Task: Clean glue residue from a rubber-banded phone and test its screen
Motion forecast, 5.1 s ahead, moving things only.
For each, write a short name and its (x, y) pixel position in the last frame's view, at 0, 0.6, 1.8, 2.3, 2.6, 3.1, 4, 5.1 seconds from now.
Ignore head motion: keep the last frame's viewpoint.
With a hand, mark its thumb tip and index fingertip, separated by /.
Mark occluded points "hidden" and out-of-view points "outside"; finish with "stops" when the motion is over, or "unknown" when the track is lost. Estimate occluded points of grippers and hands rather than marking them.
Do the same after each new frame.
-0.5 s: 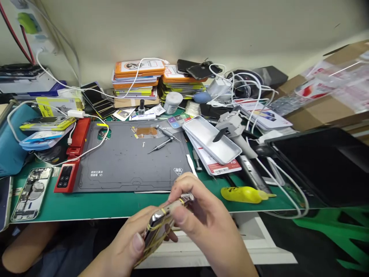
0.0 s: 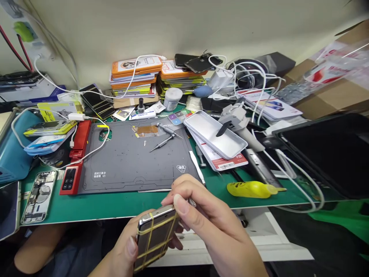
rubber-banded smartphone: (156, 237) (154, 242) (162, 246) (160, 240) (160, 239) (162, 245) (147, 226) (141, 213)
white cleaning cloth: (191, 202) (175, 196) (192, 203) (187, 202) (185, 201) (189, 200) (196, 198) (191, 272)
left hand: (134, 232)/(172, 222) (130, 211)/(181, 253) (135, 211)/(192, 250) (136, 206)/(189, 228) (135, 208)/(188, 234) (140, 215)/(182, 240) (125, 196)/(170, 213) (121, 190)/(162, 202)
right hand: (176, 197)/(167, 215) (177, 190)/(157, 193) (178, 216)/(166, 180) (179, 217)/(168, 178) (177, 215)/(166, 180) (147, 196)/(146, 186) (185, 198)/(174, 190) outside/(151, 262)

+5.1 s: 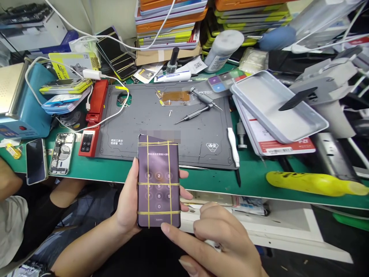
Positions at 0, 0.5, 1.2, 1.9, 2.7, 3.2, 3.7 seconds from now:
white cleaning cloth: (213, 245) (207, 232) (198, 213) (210, 214) (219, 218) (225, 220) hidden

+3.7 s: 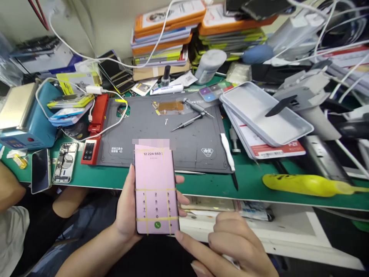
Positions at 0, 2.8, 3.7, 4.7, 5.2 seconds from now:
rubber-banded smartphone: (156, 191) (148, 180) hidden hidden hidden
left hand: (133, 167)/(181, 179) (131, 159)/(166, 167) unknown
right hand: (201, 258)/(182, 240) (212, 217)/(192, 195) (241, 71)/(236, 71) outside outside

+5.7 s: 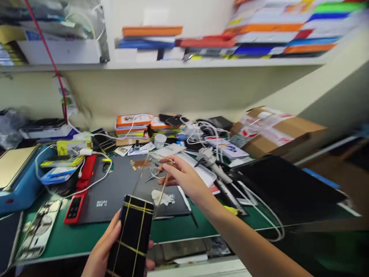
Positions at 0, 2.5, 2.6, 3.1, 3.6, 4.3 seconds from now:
rubber-banded smartphone: (130, 237) (148, 236) (144, 231) (133, 224) (137, 224) (113, 182)
clear phone case: (152, 181) (149, 237) (145, 233) (133, 225) (137, 225) (113, 183)
left hand: (125, 219)/(128, 212) (128, 260)/(132, 247) (122, 248)/(124, 236) (111, 210)/(118, 215) unknown
right hand: (163, 164)/(163, 161) (181, 194)/(156, 188) (177, 194)/(155, 188) (155, 189)/(148, 198) (150, 192)/(150, 209) (144, 181)/(145, 183)

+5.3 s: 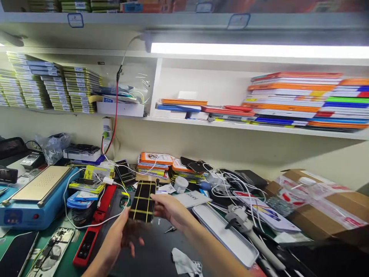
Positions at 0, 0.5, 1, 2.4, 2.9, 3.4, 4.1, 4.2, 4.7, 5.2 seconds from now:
rubber-banded smartphone: (143, 201) (151, 157) (167, 175) (202, 217) (200, 219) (197, 222) (252, 224) (256, 224) (261, 227) (258, 210)
clear phone case: (143, 202) (151, 157) (167, 175) (202, 217) (200, 220) (197, 223) (252, 224) (256, 224) (262, 227) (258, 211)
white charging cable: (136, 178) (136, 178) (136, 178) (136, 178) (136, 178) (136, 178) (136, 178) (135, 162) (131, 162) (136, 162)
right hand: (149, 192)/(150, 197) (153, 151)/(152, 153) (178, 170)/(168, 166) (230, 211)/(188, 199) (229, 212)/(183, 200) (234, 215)/(190, 201) (286, 220)/(239, 199) (294, 222)/(242, 199) (302, 228)/(249, 202) (302, 211)/(248, 187)

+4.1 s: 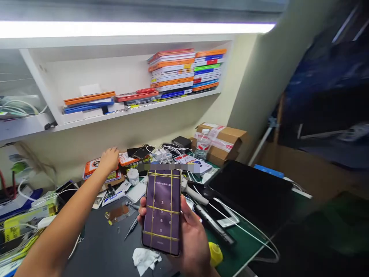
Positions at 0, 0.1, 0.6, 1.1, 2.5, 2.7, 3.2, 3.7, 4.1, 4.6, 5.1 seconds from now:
rubber-banded smartphone: (163, 211) (167, 207) (171, 208) (165, 195) (121, 197) (121, 198) (119, 202) (114, 208) (112, 208) stops
clear phone case: (163, 212) (167, 208) (171, 209) (165, 195) (121, 200) (121, 199) (119, 203) (114, 209) (112, 209) stops
white charging cable: (78, 189) (78, 188) (74, 189) (71, 192) (74, 218) (74, 218) (77, 212) (78, 210) stops
left hand: (125, 158)/(122, 152) (126, 156)/(123, 150) (123, 160)/(119, 156) (106, 163)/(110, 165) (110, 235)/(121, 239) (111, 236)/(120, 229) (119, 242)/(112, 225) (118, 240)/(110, 229) stops
right hand: (180, 194)/(149, 193) (185, 192)/(153, 190) (189, 194)/(156, 192) (185, 180)/(153, 177) (135, 183)/(110, 184) (137, 183)/(110, 183) (135, 189)/(106, 189) (132, 193)/(100, 195) (129, 195)/(100, 197) stops

